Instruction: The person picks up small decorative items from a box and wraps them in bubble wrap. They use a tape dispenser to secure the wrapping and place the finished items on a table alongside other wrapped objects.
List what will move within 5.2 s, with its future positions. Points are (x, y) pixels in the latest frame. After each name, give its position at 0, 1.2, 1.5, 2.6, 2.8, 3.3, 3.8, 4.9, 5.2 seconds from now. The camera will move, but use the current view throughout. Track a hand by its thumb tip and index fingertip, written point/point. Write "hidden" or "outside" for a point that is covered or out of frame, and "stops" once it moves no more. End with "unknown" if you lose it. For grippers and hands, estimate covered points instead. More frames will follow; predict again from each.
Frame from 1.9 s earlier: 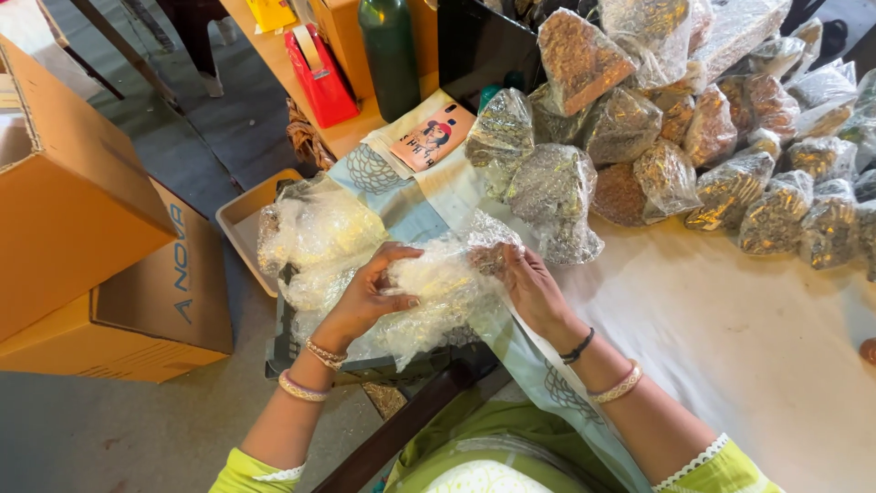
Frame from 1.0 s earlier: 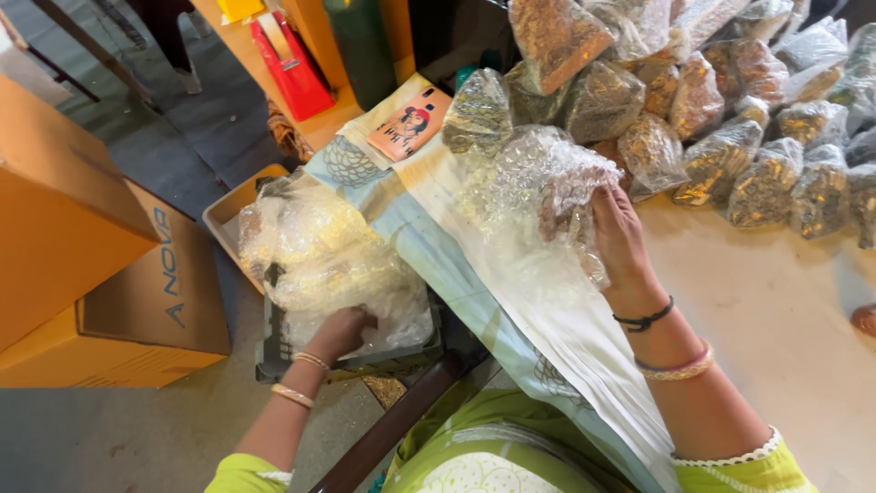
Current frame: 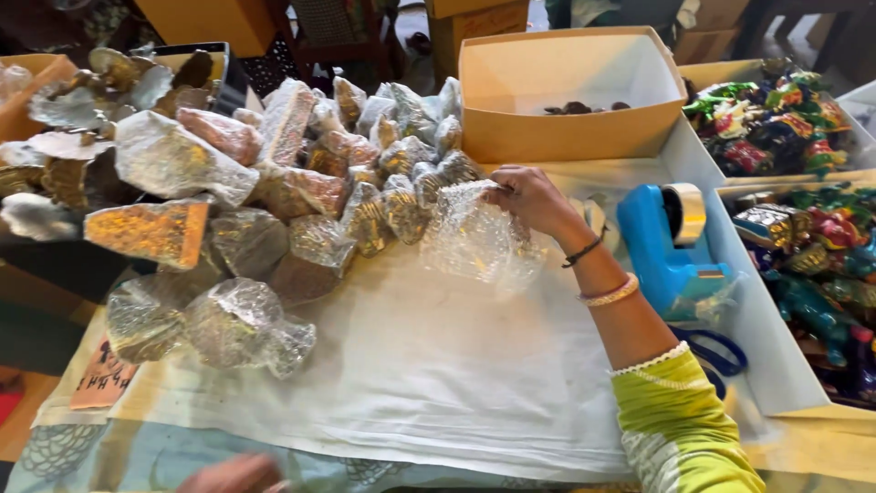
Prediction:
small clear bubble wrap sheet: (476, 236) (484, 227) (490, 227) (483, 208) (474, 206) (484, 245) (493, 245) (496, 226) (469, 250)
small copper figurine: (514, 229) (514, 229) (514, 229) (514, 229) (514, 229) (514, 229) (516, 224) (535, 185) (504, 230)
right hand: (486, 196)/(500, 195) (497, 182)/(507, 189) (506, 194)/(511, 193) (517, 199)/(513, 193) (512, 204)/(517, 195) (519, 242)/(505, 226) (526, 245)/(514, 222) (528, 194)/(525, 185) (496, 233)/(487, 223)

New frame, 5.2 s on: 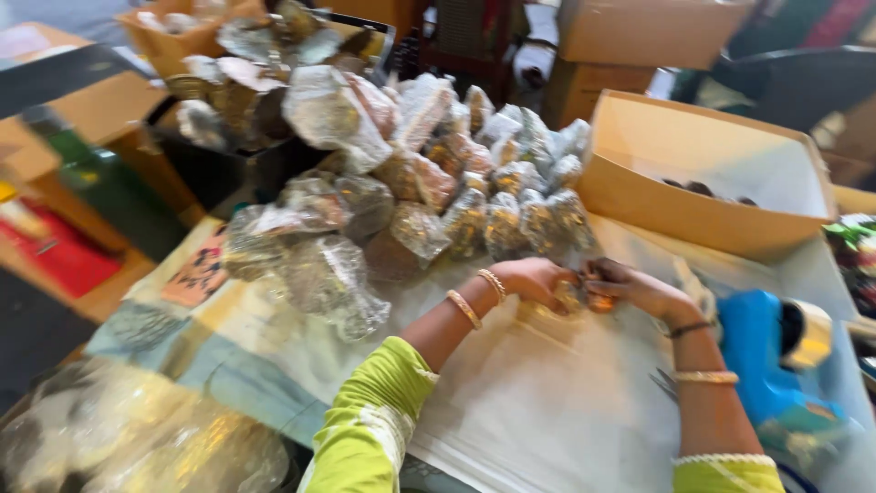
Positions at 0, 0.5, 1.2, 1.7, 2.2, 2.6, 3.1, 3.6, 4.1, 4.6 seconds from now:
small clear bubble wrap sheet: (564, 299) (603, 297) (603, 297) (603, 297) (603, 297) (603, 297) (603, 297) (581, 276) (618, 271) (627, 276)
small copper figurine: (598, 290) (599, 293) (597, 294) (597, 298) (600, 296) (606, 300) (611, 292) (603, 288) (610, 286) (623, 287)
bubble-wrapped copper wedge-shaped ornament: (298, 208) (335, 208) (318, 170) (315, 166) (319, 157) (337, 161) stops
left hand: (561, 318)/(576, 284) (324, 234)/(338, 218) (293, 137)/(291, 138) (296, 136)/(304, 137) (313, 150)/(288, 106) (341, 142)/(332, 126) (594, 290)/(601, 270) (595, 283)/(586, 249) (599, 287)/(598, 257) (594, 306)/(603, 267)
right hand: (589, 291)/(582, 277) (587, 291)/(576, 279) (585, 292)/(575, 280) (584, 295)/(578, 281) (588, 296)/(578, 283) (593, 296)/(583, 286) (612, 283)/(597, 278) (604, 280)/(592, 261) (620, 284)/(612, 274) (623, 305)/(623, 280)

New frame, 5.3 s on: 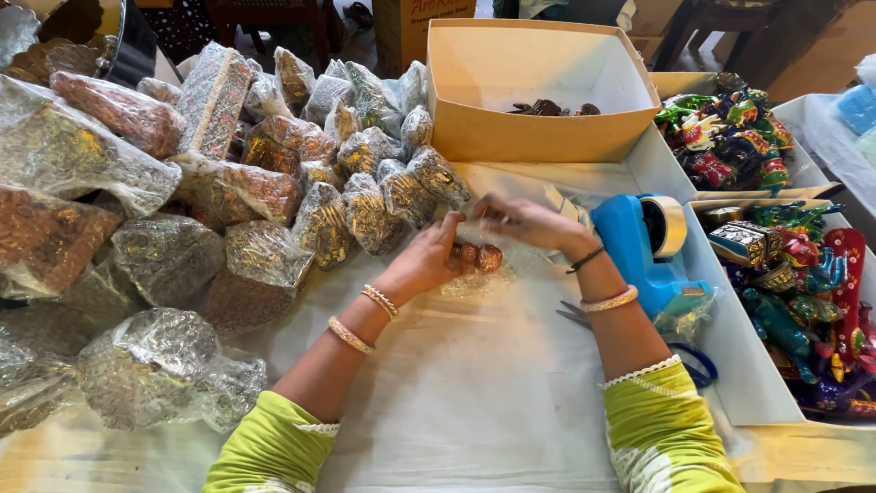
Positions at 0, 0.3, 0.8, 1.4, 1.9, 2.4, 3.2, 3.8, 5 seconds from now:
left hand: (468, 274)/(459, 215) (460, 262)/(469, 236) (454, 249)/(469, 226) (455, 251)/(462, 220) (452, 257)/(468, 242) (459, 272)/(464, 266) (467, 240)/(465, 229) (460, 235)/(454, 221) (454, 252)/(469, 231)
right hand: (488, 247)/(481, 223) (497, 236)/(496, 203) (491, 237)/(496, 226) (490, 262)/(481, 253) (493, 260)/(488, 243) (483, 249)/(480, 239) (472, 256)/(471, 228) (477, 253)/(471, 241) (493, 251)/(487, 242)

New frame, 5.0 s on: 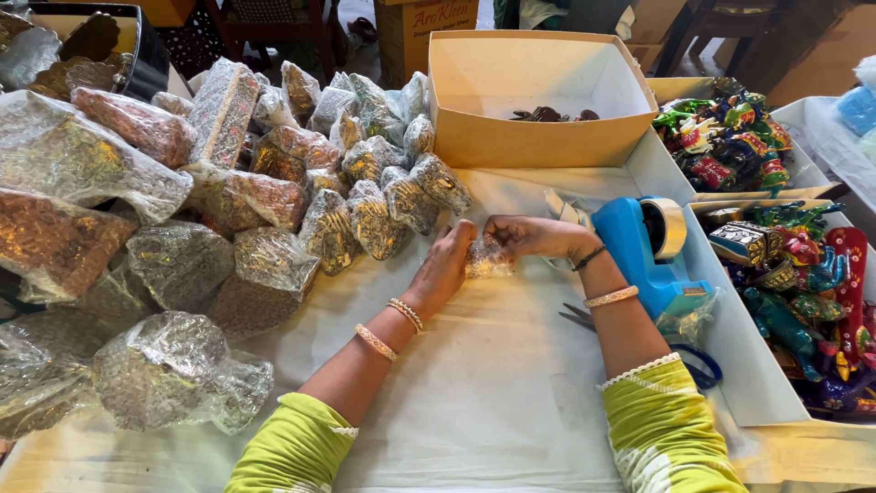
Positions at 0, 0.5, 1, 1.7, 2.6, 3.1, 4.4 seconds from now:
right hand: (494, 254)/(487, 245) (498, 259)/(491, 251) (495, 256)/(498, 255) (496, 260)/(508, 258) (498, 258)/(507, 253) (497, 257)/(504, 253) (484, 245)/(488, 244)

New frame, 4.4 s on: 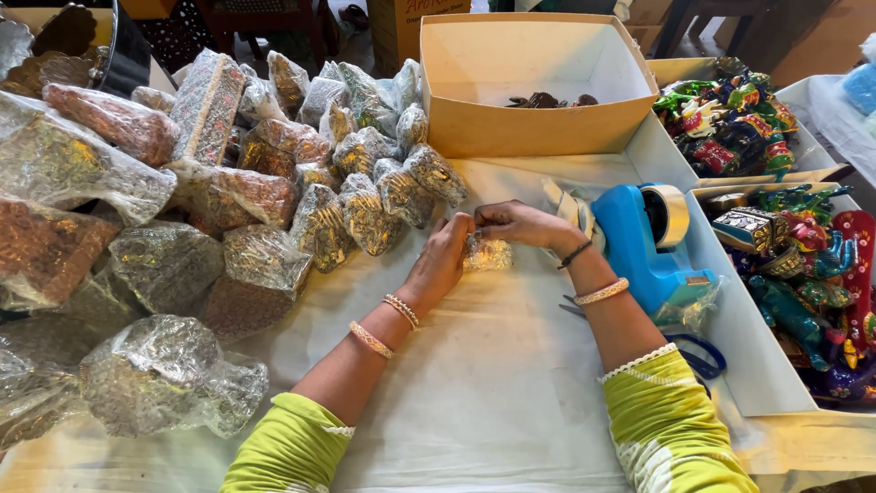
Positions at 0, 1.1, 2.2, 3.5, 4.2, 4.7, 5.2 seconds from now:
small clear bubble wrap sheet: (486, 252) (487, 253) (484, 252) (463, 255) (469, 252) (478, 254) (477, 254)
small copper figurine: (485, 251) (486, 252) (483, 250) (466, 253) (472, 251) stops
left hand: (456, 250)/(468, 227) (458, 246)/(470, 229) (460, 241)/(465, 229) (458, 236)/(450, 225) (440, 255)/(444, 239) (453, 242)/(449, 228) (454, 259)/(457, 245)
right hand: (479, 236)/(484, 236) (479, 230)/(472, 227) (477, 228)/(467, 225) (482, 276)/(473, 241) stops

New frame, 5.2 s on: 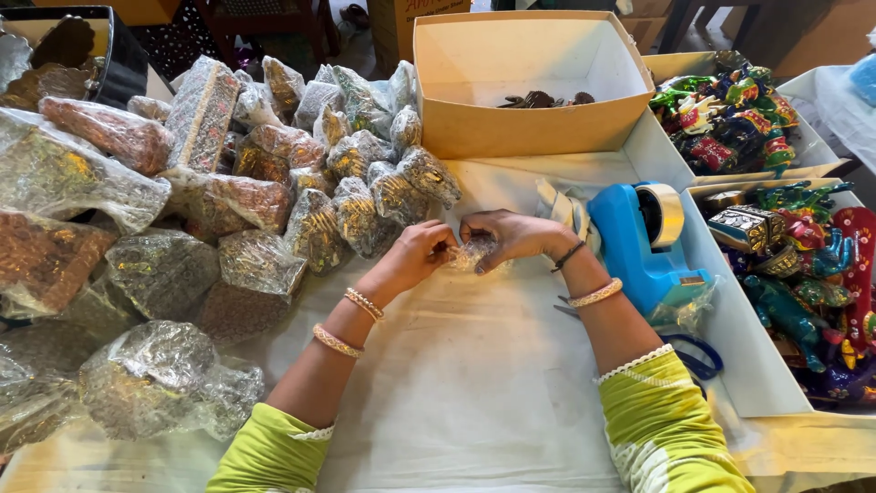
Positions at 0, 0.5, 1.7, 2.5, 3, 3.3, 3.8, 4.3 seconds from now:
small clear bubble wrap sheet: (472, 253) (473, 247) (484, 238) (477, 246) (474, 249) (475, 248) (472, 250) (474, 258)
left hand: (450, 258)/(452, 244) (454, 256)/(453, 237) (457, 261)/(472, 246) (467, 258)/(471, 250) (470, 261)/(467, 235) (470, 259)/(467, 237) (469, 260)/(477, 244) (471, 261)/(479, 252)
right hand: (480, 274)/(469, 244) (484, 267)/(468, 239) (479, 259)/(473, 239) (483, 253)/(487, 238) (490, 255)/(486, 239) (484, 246)/(485, 231) (478, 242)/(481, 231) (479, 245)/(477, 231)

